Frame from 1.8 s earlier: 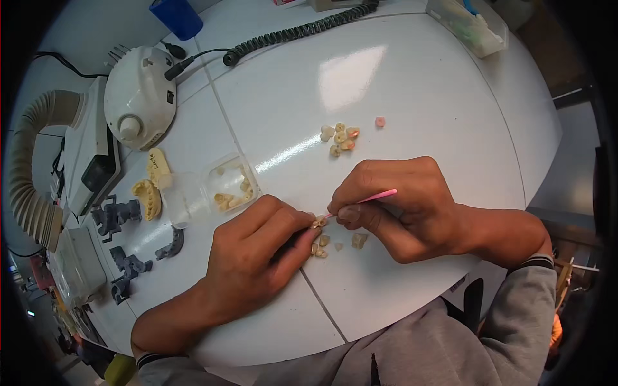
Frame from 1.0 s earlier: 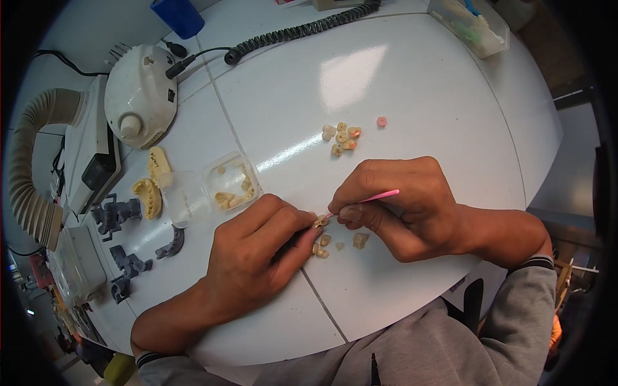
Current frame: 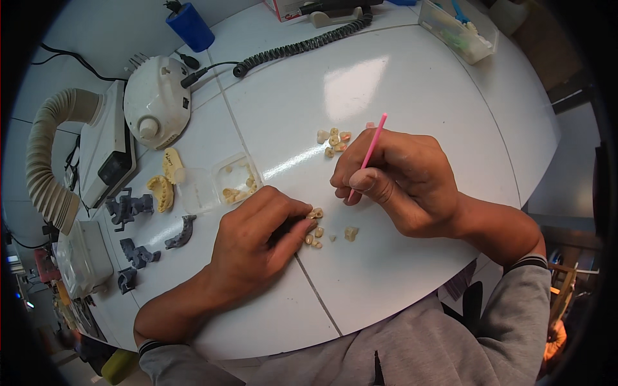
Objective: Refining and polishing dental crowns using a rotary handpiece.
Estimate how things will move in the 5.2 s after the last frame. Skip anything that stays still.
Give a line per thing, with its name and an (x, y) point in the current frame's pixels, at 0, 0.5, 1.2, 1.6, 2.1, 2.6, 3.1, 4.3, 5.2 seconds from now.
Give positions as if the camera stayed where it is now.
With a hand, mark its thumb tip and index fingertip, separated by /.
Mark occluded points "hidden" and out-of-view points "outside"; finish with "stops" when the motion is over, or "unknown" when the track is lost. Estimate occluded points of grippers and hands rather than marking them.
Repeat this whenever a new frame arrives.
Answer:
pink micro applicator stick: (368, 157) (353, 189) (364, 204) stops
black rotary handpiece with coiled cord: (336, 5) (336, 5) (336, 5) (336, 5) (336, 5) (338, 5) (365, 13) (371, 101) (382, 125)
thin pointed metal bur: hidden hidden hidden hidden hidden hidden outside (261, 110) (274, 134)
metal bur with thicker grinding tip: hidden hidden hidden (150, 59) (122, 25) outside hidden hidden hidden
left hand: (302, 224)/(303, 213) (300, 208)/(295, 190) (124, 58)/(121, 53) (144, 61)/(141, 54) (109, 20)/(114, 23) outside outside (403, 122)/(356, 110) (399, 157)/(365, 128)
right hand: (344, 188)/(350, 192) (362, 208)/(381, 192) (340, 220)/(365, 205) (340, 218)/(362, 206) (345, 114)/(351, 101) (352, 14)/outside (360, 31)/outside (377, 127)/(378, 97) (404, 164)/(386, 141)

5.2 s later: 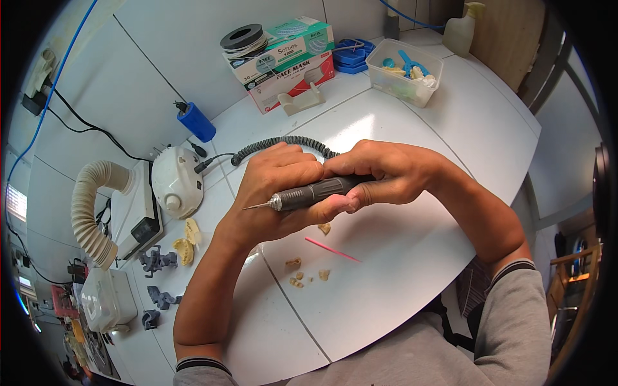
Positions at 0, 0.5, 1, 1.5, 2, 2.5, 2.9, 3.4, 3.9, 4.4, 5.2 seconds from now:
black rotary handpiece with coiled cord: (323, 190) (338, 146) (338, 156) (339, 151) (340, 145) (340, 152) stops
thin pointed metal bur: (255, 207) (280, 154) (287, 174) (285, 164) (281, 156) (133, 156) (148, 151) (147, 149) hidden hidden hidden
left hand: (345, 210)/(318, 194) (301, 202)/(271, 163) (282, 174)/(276, 168) (278, 172)/(266, 163) (258, 163)/(250, 161) (139, 158)/(134, 155) (151, 152)/(147, 150) (148, 146)/(144, 146) (153, 143)/(149, 143) stops
right hand: (340, 214)/(337, 200) (330, 174)/(333, 155) (336, 176)/(340, 158) (332, 171)/(341, 152) (331, 165)/(343, 149) (337, 168)/(344, 153) (337, 169)/(345, 154) (341, 169)/(345, 153) (340, 170)/(344, 153) stops

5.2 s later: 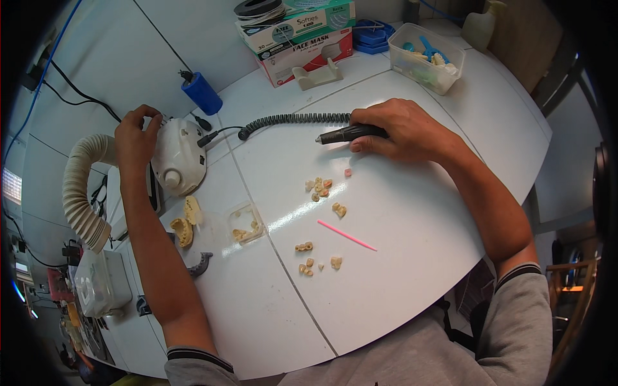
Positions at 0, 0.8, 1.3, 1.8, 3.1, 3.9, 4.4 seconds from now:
black rotary handpiece with coiled cord: (359, 131) (359, 132) (358, 131) (356, 131) (363, 172) (363, 182) (362, 183)
left hand: (157, 116)/(153, 114) (160, 117)/(157, 115) (159, 118)/(157, 116) (115, 102)/(119, 83) (296, 231)/(291, 226) (298, 234)/(295, 233) (300, 232)/(297, 233)
right hand: (352, 150)/(360, 134) (352, 149)/(360, 133) (351, 150)/(360, 134) (352, 149)/(358, 135) (348, 196)/(378, 175) (353, 208)/(376, 183) (352, 210)/(377, 184)

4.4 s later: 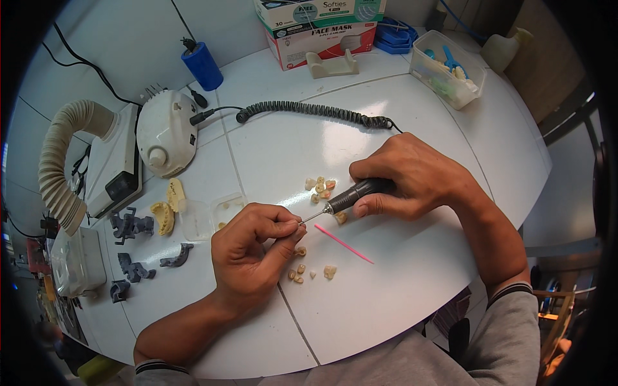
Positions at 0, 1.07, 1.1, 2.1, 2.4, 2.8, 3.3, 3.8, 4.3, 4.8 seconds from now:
black rotary handpiece with coiled cord: (365, 189) (359, 200) (359, 200) (353, 198) (353, 199) (351, 199) (349, 198) (349, 199) (356, 185) (367, 185)
narrow ivory dental bridge: (299, 252) (299, 252) (299, 252) (299, 252) (299, 252) (299, 252) (299, 252) (300, 249) (300, 247) (300, 224)
metal bur with thicker grinding tip: (311, 218) (308, 225) (308, 225) (298, 225) (298, 226) (302, 224) (301, 223) (297, 218) (303, 199) (318, 207)
left hand: (292, 234)/(289, 235) (295, 239)/(293, 238) (295, 239)/(293, 238) (301, 238)/(297, 221) (298, 233)/(300, 223) (297, 233)/(299, 225) (296, 232)/(299, 225) (297, 232)/(294, 217) (288, 254)/(293, 233) (299, 233)/(292, 226)
right hand: (353, 217)/(380, 192) (355, 225)/(369, 196) (355, 225)/(369, 197) (353, 221)/(364, 199) (351, 222)/(357, 199) (347, 226)/(354, 198) (347, 222)/(356, 194) (340, 190)/(362, 199) (346, 187)/(374, 194) (353, 201)/(387, 188)

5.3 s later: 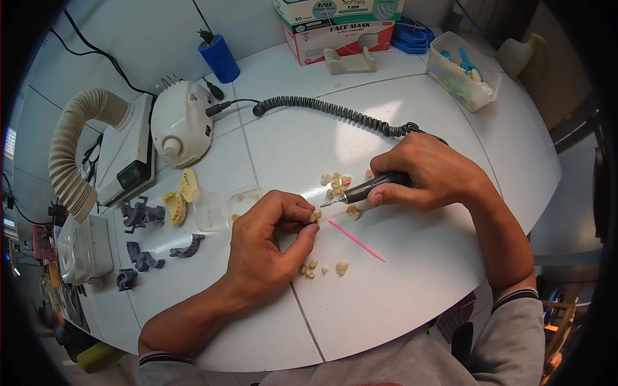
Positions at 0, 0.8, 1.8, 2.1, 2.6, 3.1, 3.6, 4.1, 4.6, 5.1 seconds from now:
narrow ivory dental bridge: (315, 216) (305, 219) (304, 218) (305, 221) (308, 222) (313, 220) (314, 220) (313, 220) (326, 229) (321, 231)
left hand: (309, 230)/(305, 219) (303, 228)/(305, 207) (310, 225)/(309, 204) (310, 229)/(310, 214) (306, 229)/(309, 213) (311, 230)/(310, 219) (313, 233)/(306, 223) (309, 231)/(306, 214) (315, 241)/(313, 225) (323, 261)/(326, 243)

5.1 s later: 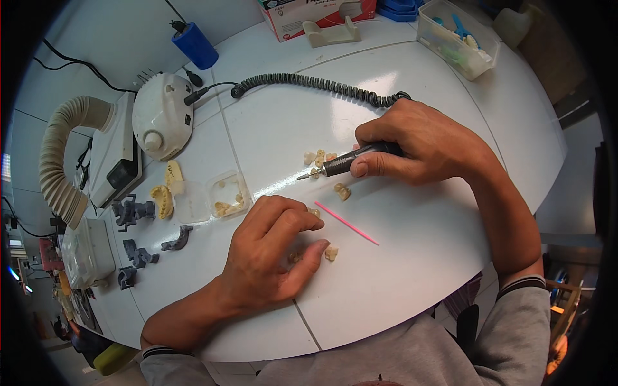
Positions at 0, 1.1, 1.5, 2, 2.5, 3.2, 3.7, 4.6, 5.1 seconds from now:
black rotary handpiece with coiled cord: (364, 154) (355, 141) (356, 140) (364, 145) (365, 147) (364, 149) (363, 146) (358, 142) (362, 145)
chunky ivory dental bridge: (342, 191) (342, 191) (327, 199) (307, 201) (309, 201) (355, 224) (373, 221) (333, 217) (309, 215)
metal bur with thicker grinding tip: (306, 176) (296, 151) (296, 152) (309, 155) (309, 160) (309, 162) (306, 158) stops
left hand: (314, 245)/(314, 226) (332, 207)/(331, 183) (315, 206)/(318, 193) (297, 213)/(293, 201) (300, 212)/(299, 197) (302, 212)/(309, 204) (359, 302)/(364, 230) (344, 238)/(372, 224) (298, 221)/(324, 203)
right hand: (351, 173)/(385, 158) (341, 149)/(369, 153) (341, 152)/(371, 153) (353, 154)/(383, 154) (355, 157)/(386, 155) (355, 159)/(386, 156) (353, 156)/(388, 151) (344, 154)/(378, 151) (347, 157)/(372, 154)

